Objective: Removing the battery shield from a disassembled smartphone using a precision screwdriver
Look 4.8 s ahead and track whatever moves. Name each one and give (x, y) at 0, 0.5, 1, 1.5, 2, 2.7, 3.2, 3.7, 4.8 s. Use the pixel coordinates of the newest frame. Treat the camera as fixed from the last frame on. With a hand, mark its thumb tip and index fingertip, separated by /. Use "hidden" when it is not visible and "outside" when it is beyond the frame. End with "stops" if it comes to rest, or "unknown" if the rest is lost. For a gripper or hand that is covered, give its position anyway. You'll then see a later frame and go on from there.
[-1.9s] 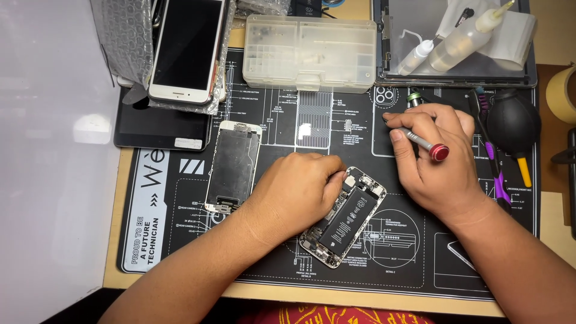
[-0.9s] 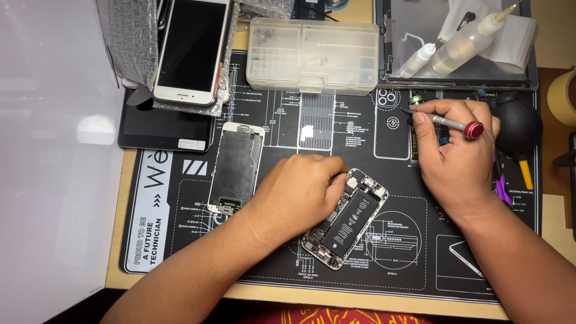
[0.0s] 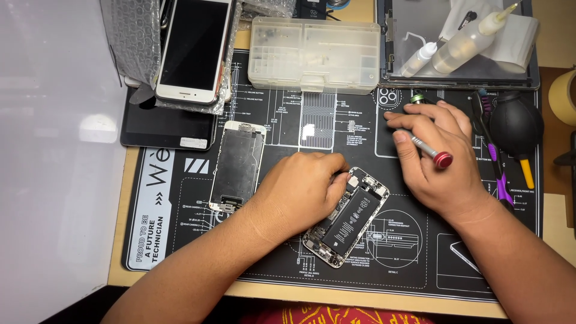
red-capped precision screwdriver: (420, 144) (470, 138) (429, 153) (403, 159) (403, 154) (436, 175) (411, 212) (397, 218) (369, 235)
opened smartphone body with battery: (347, 218) (348, 218) (347, 218) (348, 219) (347, 219) (353, 216) (344, 207) (323, 212) (315, 218)
small black and silver metal shield: (354, 181) (354, 181) (354, 181) (354, 181) (354, 181) (354, 181) (365, 186) (358, 196) hidden
left hand: (345, 177)/(339, 175) (345, 176)/(340, 175) (345, 193)/(358, 172) (345, 192)/(355, 174) (345, 193)/(353, 175) (371, 238)/(333, 186) (341, 233)/(343, 190) (331, 205)/(346, 175) (329, 201)/(341, 177)
right hand: (400, 135)/(391, 127) (445, 122)/(455, 122) (395, 157)/(444, 108) (382, 176)/(415, 131) (384, 171)/(417, 119) (422, 168)/(411, 167) (381, 195)/(383, 193) (370, 204)/(371, 196) (361, 217)/(350, 212)

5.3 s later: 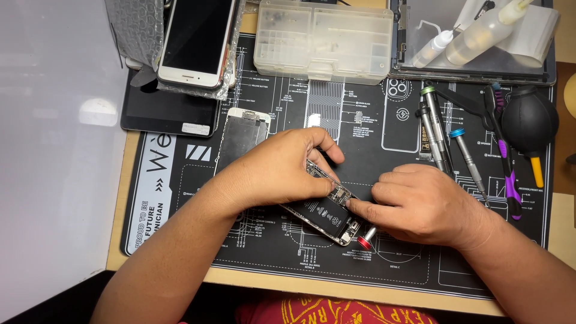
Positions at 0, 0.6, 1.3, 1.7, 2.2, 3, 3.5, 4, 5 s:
red-capped precision screwdriver: (373, 230) (363, 223) (363, 222) (399, 200) (404, 196) (397, 206) (409, 185) (451, 169) (399, 153)
opened smartphone body with battery: (320, 208) (317, 208) (317, 206) (332, 200) (331, 190) (329, 203) (338, 204) (332, 204) (327, 200)
small black and silver metal shield: hidden hidden hidden (366, 197) (364, 175) (362, 189) stops
left hand: (327, 186)/(340, 166) (327, 187)/(344, 161) (327, 185)/(345, 159) (339, 181)/(347, 168) (333, 176)/(343, 168) (343, 181)/(337, 178) (358, 198)/(348, 190) (335, 184)/(352, 187) (293, 165)/(307, 167)
right hand: (368, 211)/(354, 203) (366, 210)/(348, 199) (367, 213)/(362, 207) (387, 179)/(375, 180) (386, 174)/(379, 165) (375, 188)/(375, 185) (397, 173)/(394, 171) (457, 164)/(423, 167) (390, 168)/(422, 120)

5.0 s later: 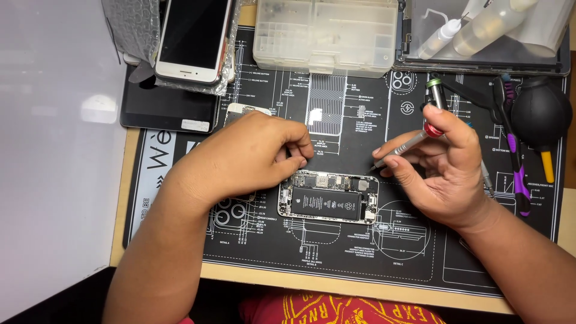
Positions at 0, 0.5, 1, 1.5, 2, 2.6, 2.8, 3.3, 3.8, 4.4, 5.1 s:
red-capped precision screwdriver: (402, 148) (400, 155) (399, 144) (399, 134) (395, 133) (393, 133) (391, 131) (400, 138) (393, 155) (393, 140) (396, 143)
left hand: (294, 161)/(308, 163) (322, 172)/(330, 171) (347, 196)/(346, 192) (358, 194)/(343, 182) (357, 195)/(341, 182) (356, 194)/(342, 179) (356, 194)/(339, 181) (357, 194)/(343, 178) (357, 195)/(341, 179) (357, 195)/(342, 178) (355, 192)/(353, 173)
right hand: (393, 164)/(426, 114) (391, 168)/(423, 120) (385, 161)/(419, 101) (384, 149)/(419, 84) (380, 144)/(411, 84) (378, 146)/(408, 83) (380, 143)/(401, 81) (390, 154)/(419, 91) (381, 176)/(405, 123) (382, 156)/(409, 91) (384, 160)/(411, 94)

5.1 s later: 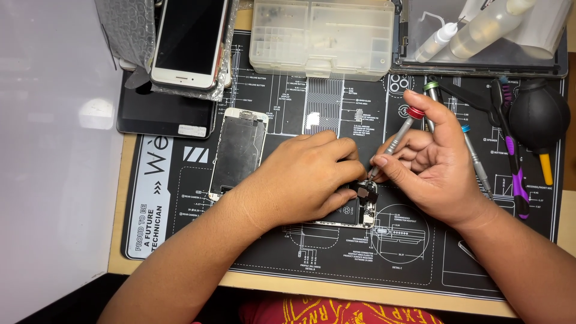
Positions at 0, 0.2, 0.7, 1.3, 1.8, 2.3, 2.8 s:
red-capped precision screwdriver: (392, 146) (393, 147) (404, 143) (416, 139) stops
small black and silver metal shield: (363, 191) (363, 192) (368, 193) (359, 146) (346, 119) (329, 110) (328, 107)
left hand: (352, 196)/(350, 177) (356, 195)/(351, 180) (362, 197)/(358, 189) (348, 148)/(356, 136) (334, 128)/(331, 123) (331, 116)/(321, 126) (330, 113)/(321, 117)
right hand: (381, 163)/(407, 96) (382, 163)/(409, 96) (391, 157)/(426, 91) (402, 146)/(448, 86) (401, 148)/(449, 87) stops

